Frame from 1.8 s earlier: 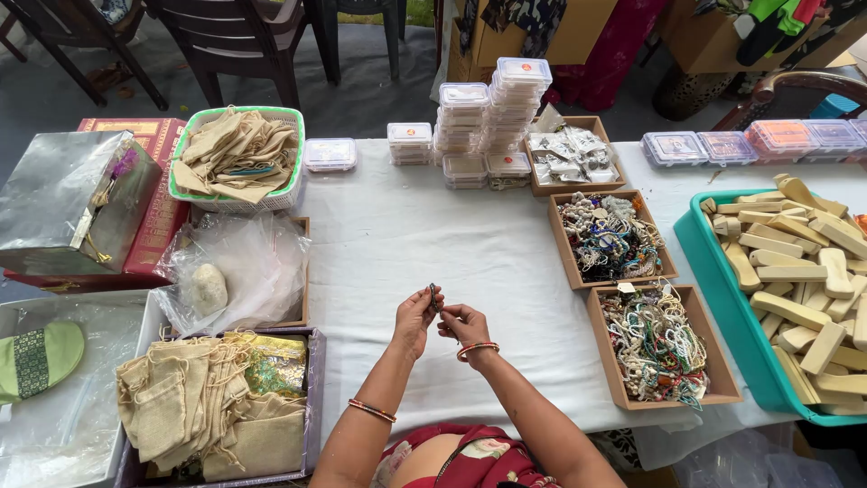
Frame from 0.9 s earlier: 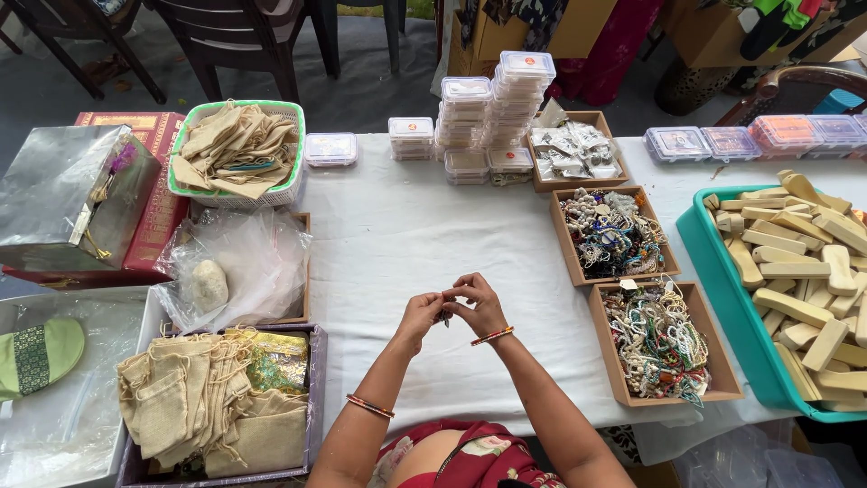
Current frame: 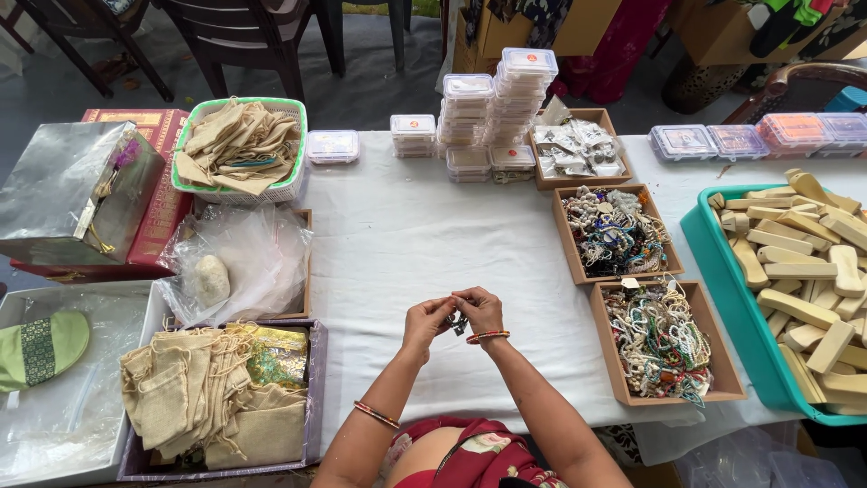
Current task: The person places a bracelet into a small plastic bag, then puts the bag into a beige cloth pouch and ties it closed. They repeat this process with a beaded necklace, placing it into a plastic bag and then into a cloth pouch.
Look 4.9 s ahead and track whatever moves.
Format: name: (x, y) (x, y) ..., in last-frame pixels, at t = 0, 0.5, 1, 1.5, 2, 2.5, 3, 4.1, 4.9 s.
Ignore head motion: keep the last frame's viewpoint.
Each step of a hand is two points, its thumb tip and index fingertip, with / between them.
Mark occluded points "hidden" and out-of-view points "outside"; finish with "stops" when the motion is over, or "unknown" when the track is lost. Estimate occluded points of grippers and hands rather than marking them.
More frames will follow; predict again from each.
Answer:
dark beaded bracelet: (457, 321) (456, 316) (449, 311) (446, 310) (450, 313) (454, 311) (450, 312) (452, 326) (473, 328)
left hand: (452, 302)/(454, 301) (456, 308)/(461, 292) (447, 298)/(446, 294) (446, 297)/(447, 296) (449, 300)/(449, 294) (448, 299)/(452, 293) (445, 300)/(441, 299) (447, 318)/(445, 315) (262, 263)/(273, 227)
right hand: (453, 297)/(452, 294) (460, 292)/(460, 298) (463, 289)/(457, 293) (452, 304)/(451, 287) (453, 307)/(456, 293) (460, 301)/(464, 294) (457, 302)/(459, 297) (457, 314)/(458, 310) (476, 320)/(476, 311)

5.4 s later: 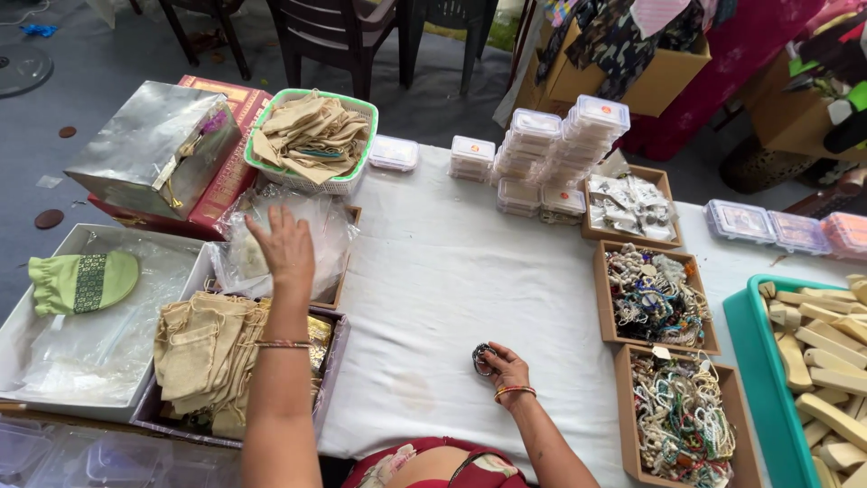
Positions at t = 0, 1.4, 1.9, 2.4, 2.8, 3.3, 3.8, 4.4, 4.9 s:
dark beaded bracelet: (484, 359) (475, 358) (477, 352) (459, 332) (457, 330) (443, 319) (450, 307) (463, 313) (467, 331)
small clear plastic bag: hidden (441, 311) (442, 327) (437, 319) (434, 316) (437, 310) (448, 306) (464, 309) (479, 313)
left hand: (297, 229)/(300, 220) (455, 341)/(455, 331) (463, 347)/(467, 346) (457, 355)/(471, 335) (456, 358)/(466, 335) (455, 356)/(468, 334) (449, 354)/(455, 327) (430, 317)/(401, 295) (446, 308)/(451, 308)
right hand: (487, 352)/(488, 343) (478, 351)/(479, 342) (486, 343)/(483, 338) (468, 344)/(474, 328) (466, 349)/(474, 343) (457, 361)/(459, 339) (457, 364)/(456, 349) (478, 303)/(481, 300) (508, 305)/(508, 293)

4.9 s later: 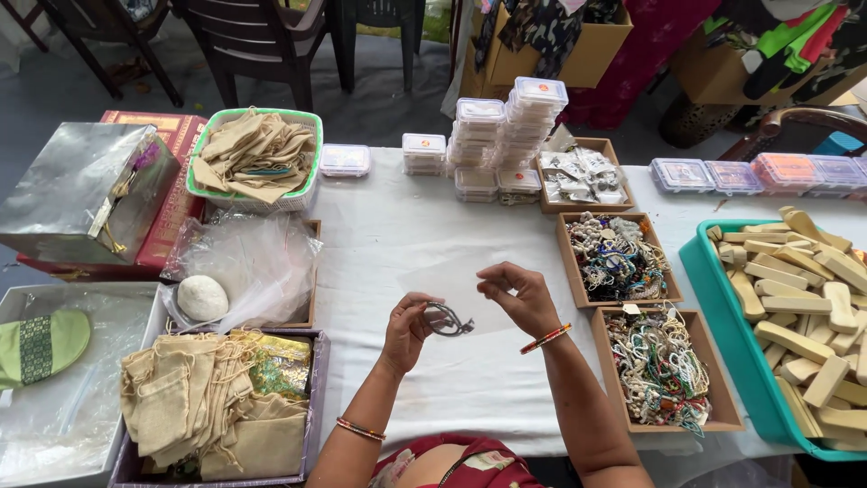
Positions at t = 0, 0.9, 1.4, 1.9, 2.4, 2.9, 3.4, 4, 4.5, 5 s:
dark beaded bracelet: (446, 320) (451, 309) (468, 313) (464, 333) (459, 310) (467, 313) (480, 334) (484, 344) stops
small clear plastic bag: (455, 301) (473, 298) (480, 289) (466, 317) (459, 306) (467, 313) (480, 331) (484, 344) stops
left hand: (422, 302)/(427, 300) (426, 294)/(438, 298) (481, 321)/(449, 277) (459, 309)/(457, 304) (456, 304)/(459, 301) (455, 297)/(464, 300) (378, 301)/(367, 289) (303, 395)/(291, 380) (273, 414)/(276, 417) (272, 421)/(272, 412)
right hand: (481, 288)/(480, 276) (529, 275)/(515, 270) (482, 287)/(483, 283) (472, 306)/(467, 300) (466, 318)/(469, 301) (482, 299)/(473, 296) (491, 322)/(487, 320) (498, 334)/(496, 336) stops

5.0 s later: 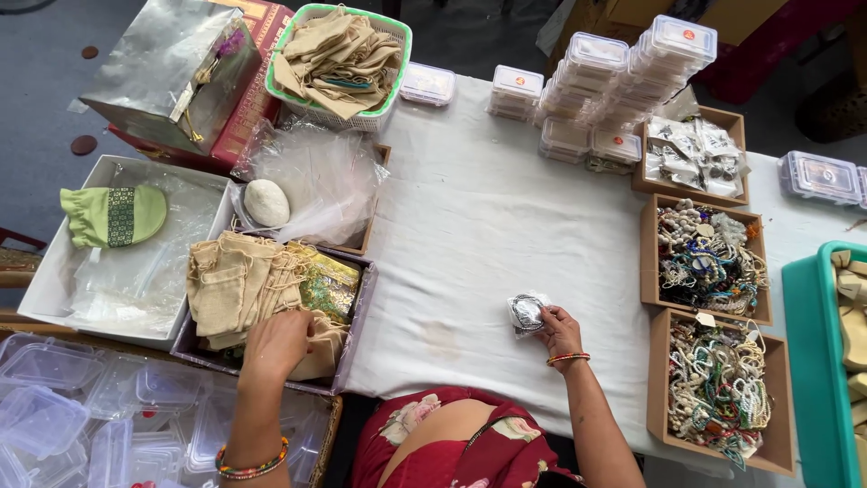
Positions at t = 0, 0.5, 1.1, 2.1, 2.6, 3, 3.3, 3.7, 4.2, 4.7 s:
dark beaded bracelet: (527, 313) (525, 311) (521, 315) (503, 310) (499, 304) (499, 297) (496, 296) (497, 307) (504, 307) (500, 300)
small clear plastic bag: (527, 313) (525, 311) (521, 315) (505, 308) (499, 301) (499, 295) (503, 276) (506, 288) (512, 289) (516, 273)
beige cloth drawstring pouch: (318, 347) (429, 272) (478, 251) stops
left hand: (308, 339)/(309, 330) (413, 265)/(410, 257) (485, 298)/(486, 283) (502, 295)/(496, 286) (492, 295)/(490, 282) (498, 289)/(498, 280) (488, 272)/(491, 268) (502, 282)/(504, 282) (510, 284)/(511, 282) (502, 273)/(504, 273)
right hand: (545, 308)/(543, 307) (544, 305)/(542, 306) (535, 319)/(542, 305) (514, 307)/(513, 294) (509, 303)/(508, 301) (539, 273)/(547, 262) (510, 304)/(533, 261) (520, 292)/(519, 289) (516, 291)/(528, 284) (517, 289)/(519, 274)

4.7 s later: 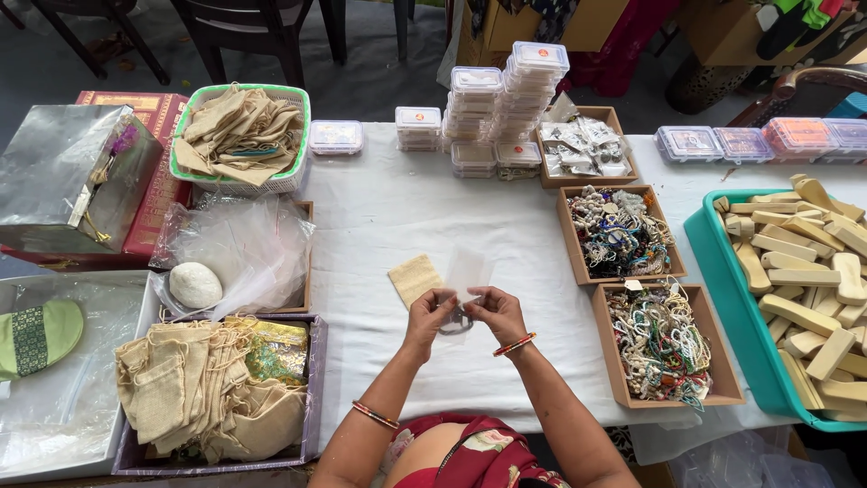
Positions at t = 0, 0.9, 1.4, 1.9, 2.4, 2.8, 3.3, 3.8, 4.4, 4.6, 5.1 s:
dark beaded bracelet: (455, 320) (456, 314) (479, 314) (470, 297) (470, 299) (463, 307) (456, 313) (454, 313) (461, 320) (464, 322) hidden
small clear plastic bag: (463, 290) (461, 288) (481, 299) (469, 296) (471, 290) (463, 299) (456, 312) (454, 311) (461, 319) (464, 322) (460, 331)
beige cloth drawstring pouch: (416, 281) (416, 281) (416, 281) (416, 281) (416, 281) (416, 281) (416, 281) (416, 281) (417, 278) (419, 279) (433, 290)
left hand: (450, 293)/(452, 293) (457, 287)/(459, 292) (466, 294)/(471, 292) (460, 282)/(463, 277) (461, 290)/(464, 293) (454, 289)/(457, 290) (446, 296)/(450, 295) (442, 298)/(449, 303) (442, 307)/(433, 292) (431, 314)/(432, 305) (454, 316)/(452, 316)
right hand: (468, 305)/(467, 290) (474, 301)/(474, 289) (491, 294)/(491, 287) (497, 317)/(475, 285) (477, 298)/(477, 293) (481, 293)/(469, 288) (475, 312)/(461, 296) (468, 305)/(457, 311) (472, 309)/(468, 302) (473, 316)/(470, 311) (461, 319)/(459, 313)

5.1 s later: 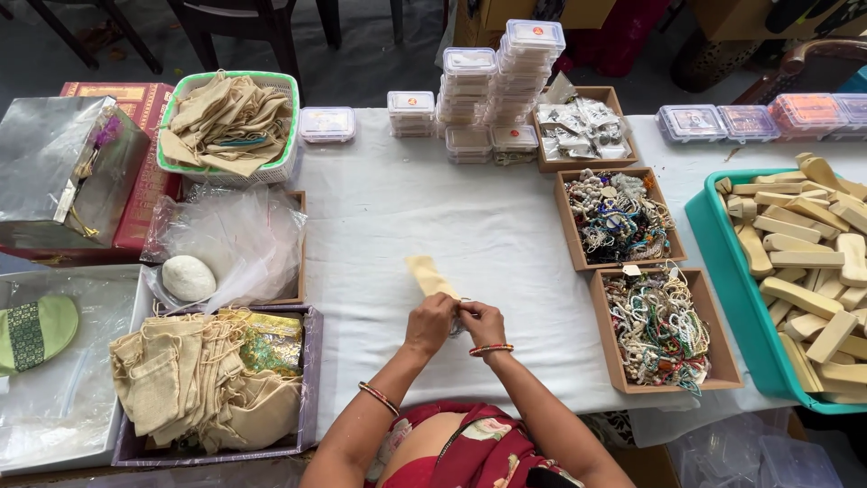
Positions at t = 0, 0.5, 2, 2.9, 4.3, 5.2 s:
beige cloth drawstring pouch: (431, 279) (437, 276) (434, 272) (438, 276) (438, 283) (442, 295)
left hand: (452, 305)/(451, 305) (430, 308)/(421, 297) (430, 315)/(424, 298) (416, 319)/(413, 314) (434, 327)/(435, 307) (435, 320)/(440, 313)
right hand: (460, 308)/(458, 302) (463, 305)/(464, 303) (451, 291)/(444, 285) (468, 316)/(468, 294) (464, 325)/(447, 307) (458, 315)/(453, 309)

